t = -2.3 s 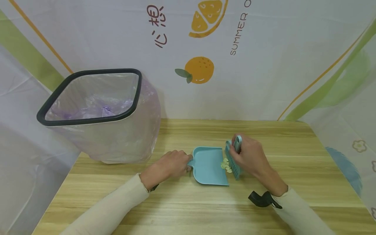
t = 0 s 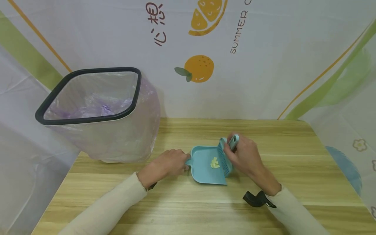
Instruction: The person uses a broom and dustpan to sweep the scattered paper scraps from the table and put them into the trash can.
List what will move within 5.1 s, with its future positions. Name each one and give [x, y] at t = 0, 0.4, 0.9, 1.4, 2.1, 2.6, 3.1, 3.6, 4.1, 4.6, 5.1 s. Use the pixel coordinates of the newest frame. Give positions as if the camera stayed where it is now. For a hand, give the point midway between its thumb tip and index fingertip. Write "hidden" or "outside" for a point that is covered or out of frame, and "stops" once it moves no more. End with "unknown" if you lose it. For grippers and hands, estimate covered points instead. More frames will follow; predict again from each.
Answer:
light blue dustpan: [207, 165] [207, 165] [206, 165] [206, 165] [207, 166] [206, 165] [204, 160] [204, 147] [202, 129] [187, 106] [148, 90]
light blue hand broom: [226, 155] [228, 151] [215, 151] [218, 151] [215, 152] [230, 151] [233, 155] stops
pale yellow paper scraps: [215, 163] [215, 163] [209, 166] [209, 166] [208, 168] [207, 168] [205, 162] [206, 149] [205, 132] [191, 109] [155, 93]
left hand: [185, 166] [185, 166] [185, 166] [185, 165] [185, 166] [184, 166] [182, 161] [179, 152] [173, 134] [154, 115] [117, 102]
right hand: [225, 144] [228, 141] [214, 144] [216, 147] [212, 146] [229, 142] stops

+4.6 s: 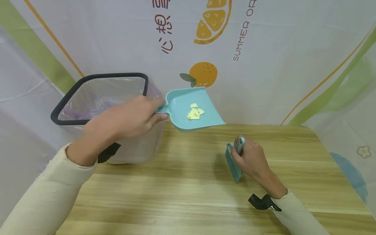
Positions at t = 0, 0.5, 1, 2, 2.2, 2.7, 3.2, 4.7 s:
light blue dustpan: [191, 109] [155, 94] [118, 91] [109, 87] [110, 87] [99, 80] [114, 82] [207, 149]
pale yellow paper scraps: [195, 112] [161, 97] [126, 93] [120, 108] hidden hidden hidden hidden
left hand: [160, 117] [126, 105] [90, 100] [70, 88] [70, 85] [62, 91] [76, 98] [180, 147]

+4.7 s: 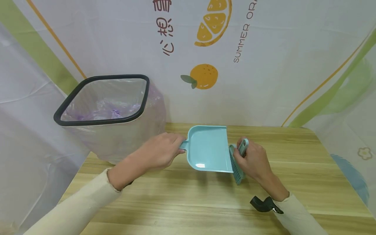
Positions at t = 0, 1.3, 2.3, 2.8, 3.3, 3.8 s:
light blue dustpan: [208, 149] [209, 164] [212, 164] stops
light blue hand broom: [237, 162] [240, 161] [238, 158] [236, 157] [229, 161] [226, 167]
left hand: [181, 147] [187, 162] [191, 162] [192, 162] stops
right hand: [234, 149] [239, 149] [244, 151] [241, 153] [236, 167] [231, 177]

